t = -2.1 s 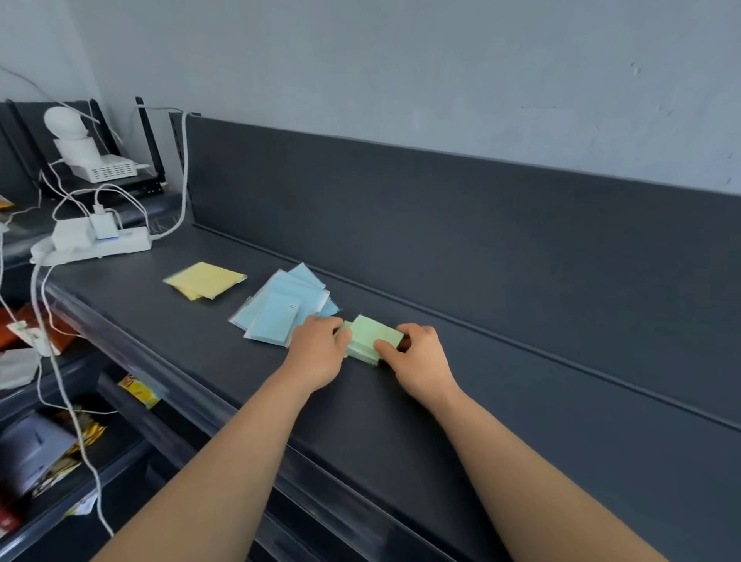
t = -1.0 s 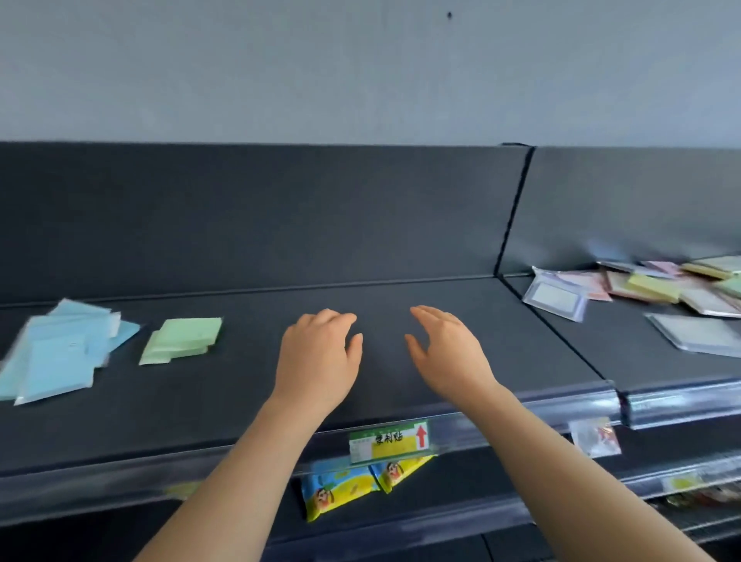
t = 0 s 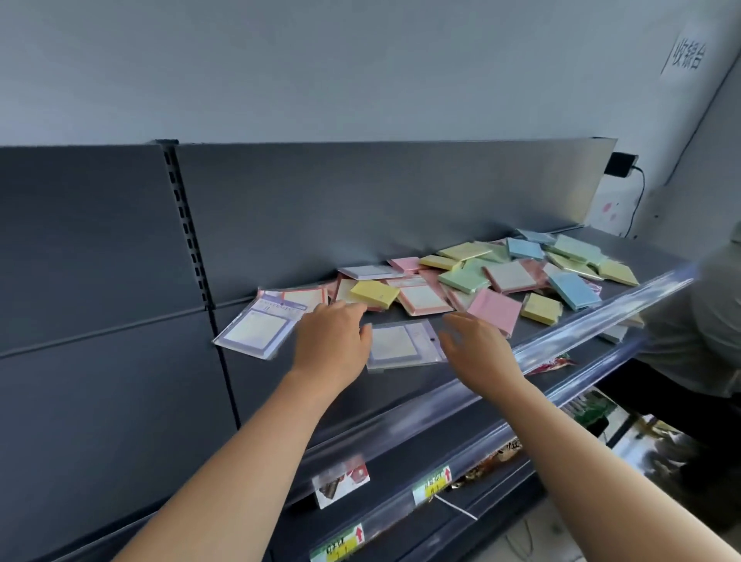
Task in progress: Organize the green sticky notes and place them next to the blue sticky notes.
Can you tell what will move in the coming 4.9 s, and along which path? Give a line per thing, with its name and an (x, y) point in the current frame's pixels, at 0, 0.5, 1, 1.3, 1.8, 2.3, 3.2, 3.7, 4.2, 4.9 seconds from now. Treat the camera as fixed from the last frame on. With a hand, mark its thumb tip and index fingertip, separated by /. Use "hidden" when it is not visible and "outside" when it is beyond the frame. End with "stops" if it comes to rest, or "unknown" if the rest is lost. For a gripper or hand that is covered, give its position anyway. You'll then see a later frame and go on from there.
green sticky note pad: (463, 280) (463, 280) (455, 282) (455, 282) (432, 259) (436, 247) (265, 298) outside outside outside
green sticky note pad: (477, 268) (477, 268) (477, 268) (476, 269) (473, 257) (451, 258) (297, 290) outside outside outside
left hand: (366, 316)/(364, 308) (412, 283)/(404, 287) (458, 282)/(434, 282) (457, 291)/(434, 285) (424, 264)/(412, 255) (442, 258)/(437, 252) (250, 306)/(261, 296) outside outside outside
right hand: (448, 335)/(449, 343) (473, 288)/(476, 277) (473, 285)/(465, 280) (483, 274)/(485, 272) (470, 267)/(478, 243) (443, 275)/(444, 237) (305, 302)/(302, 272) outside outside outside

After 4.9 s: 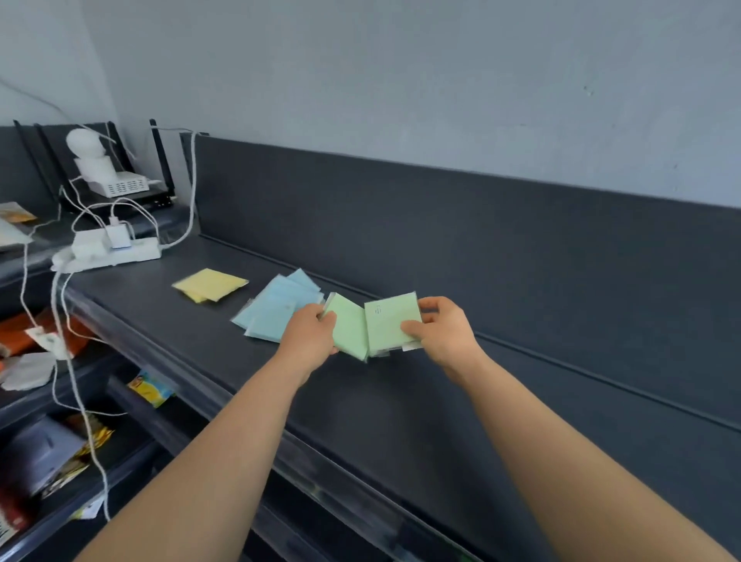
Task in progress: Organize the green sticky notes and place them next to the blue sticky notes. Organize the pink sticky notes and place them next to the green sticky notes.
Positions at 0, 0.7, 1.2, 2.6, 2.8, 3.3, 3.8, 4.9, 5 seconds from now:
green sticky note pad: (347, 326) (339, 323) (324, 322) hidden hidden hidden hidden hidden hidden
green sticky note pad: (393, 322) (363, 327) (356, 325) stops
left hand: (326, 313)/(333, 320) (339, 311)/(333, 313) (421, 354)/(419, 341) outside outside unknown
right hand: (407, 326)/(415, 307) (374, 317)/(397, 312) (478, 380)/(496, 376) unknown

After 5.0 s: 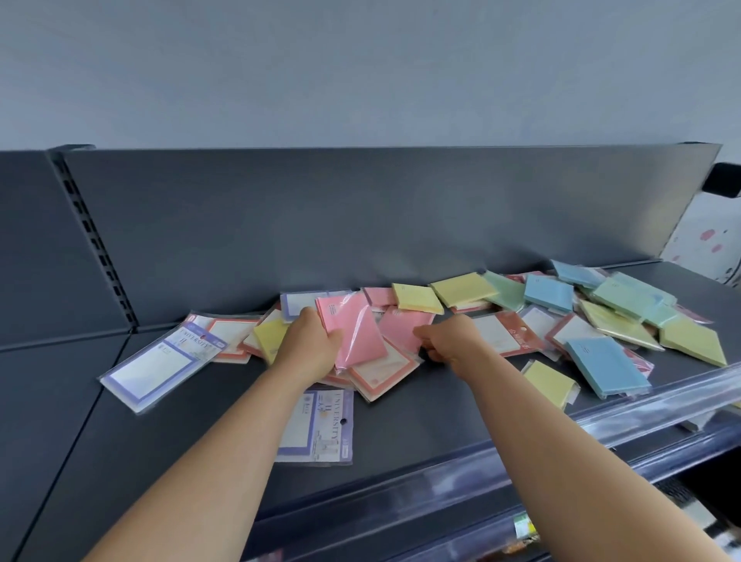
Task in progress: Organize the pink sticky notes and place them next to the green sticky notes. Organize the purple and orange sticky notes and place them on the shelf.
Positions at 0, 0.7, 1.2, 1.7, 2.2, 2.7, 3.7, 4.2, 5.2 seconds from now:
pink sticky note pack: (351, 329) (349, 314) (160, 367) outside outside outside outside stops
pink sticky note pack: (404, 329) (395, 305) (228, 339) outside outside outside stops
left hand: (336, 326)/(322, 323) (349, 313)/(349, 308) (192, 364)/(187, 343) outside outside outside outside (9, 460)/(32, 450) (370, 299)/(364, 308)
right hand: (416, 336)/(425, 339) (415, 319)/(406, 318) (246, 344)/(243, 342) outside outside outside outside (144, 445)/(181, 413) (446, 316)/(446, 332)

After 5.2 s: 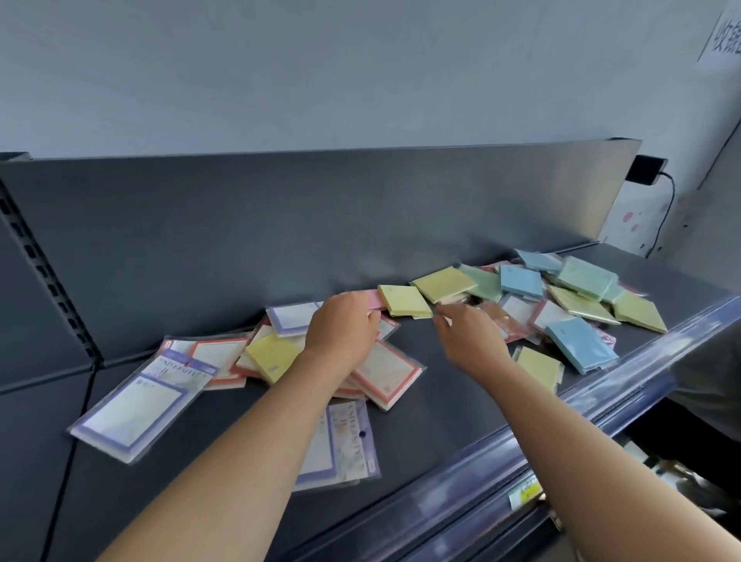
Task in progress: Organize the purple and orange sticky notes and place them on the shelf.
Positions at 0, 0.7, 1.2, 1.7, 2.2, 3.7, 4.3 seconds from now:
yellow sticky note pad: (405, 301) (407, 299) (399, 283) (319, 288) outside hidden hidden
yellow sticky note pad: (445, 284) (437, 286) (430, 278) (359, 277) (59, 402) hidden hidden
left hand: (370, 305)/(363, 314) (408, 311)/(382, 282) (380, 287)/(380, 282) (321, 293)/(312, 294) outside unknown
right hand: (443, 315)/(442, 329) (436, 290)/(453, 273) (442, 277)/(439, 254) (380, 271)/(358, 249) (68, 402)/(91, 341) unknown

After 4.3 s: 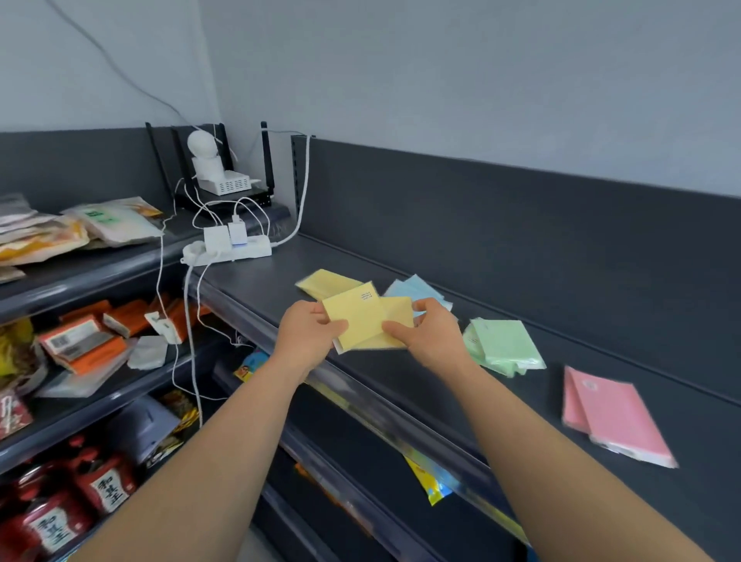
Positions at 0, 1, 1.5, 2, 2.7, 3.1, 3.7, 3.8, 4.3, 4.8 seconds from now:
yellow sticky note pad: (353, 315) (321, 285) (318, 283) (318, 283) hidden hidden hidden hidden hidden hidden
yellow sticky note pad: (391, 322) (323, 275) (330, 281) (338, 287) hidden hidden hidden hidden hidden hidden
left hand: (344, 326)/(346, 315) (307, 281)/(303, 279) (363, 277)/(370, 274) (566, 386)/(564, 388) outside unknown
right hand: (386, 320)/(412, 303) (330, 284)/(355, 289) (406, 297)/(418, 296) (666, 443)/(676, 443) unknown

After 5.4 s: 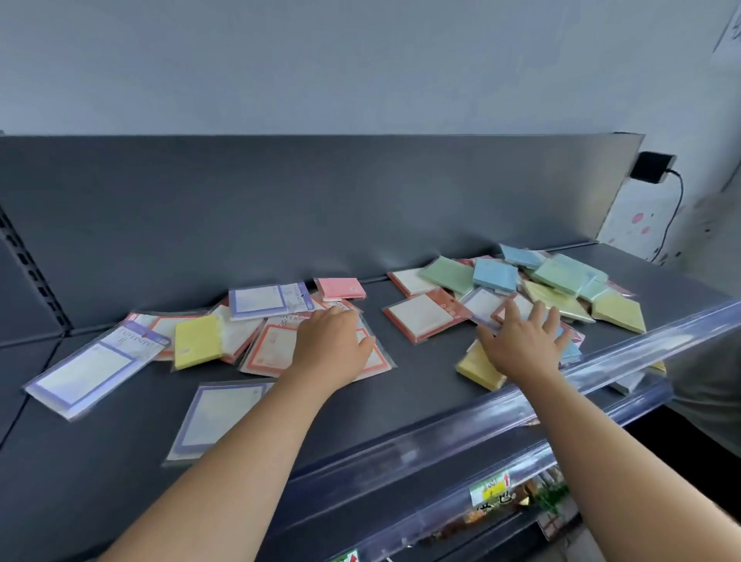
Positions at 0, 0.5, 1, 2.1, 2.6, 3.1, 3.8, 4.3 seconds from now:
blue sticky note pad: (564, 345) (468, 323) (441, 327) (401, 292) (275, 299) outside outside hidden
blue sticky note pad: (496, 275) (496, 275) (497, 277) (477, 259) (325, 294) outside outside hidden
orange-bordered white note pack: (368, 353) (381, 332) (381, 332) (381, 332) (381, 332) (381, 332) hidden hidden
left hand: (368, 330)/(353, 317) (384, 330)/(366, 312) (430, 321)/(399, 305) (400, 282)/(384, 278) (279, 290)/(272, 291) outside outside unknown
right hand: (481, 324)/(510, 305) (446, 327)/(464, 305) (477, 295)/(484, 283) (488, 246)/(495, 240) (337, 291)/(334, 280) (4, 368)/(5, 354) outside unknown

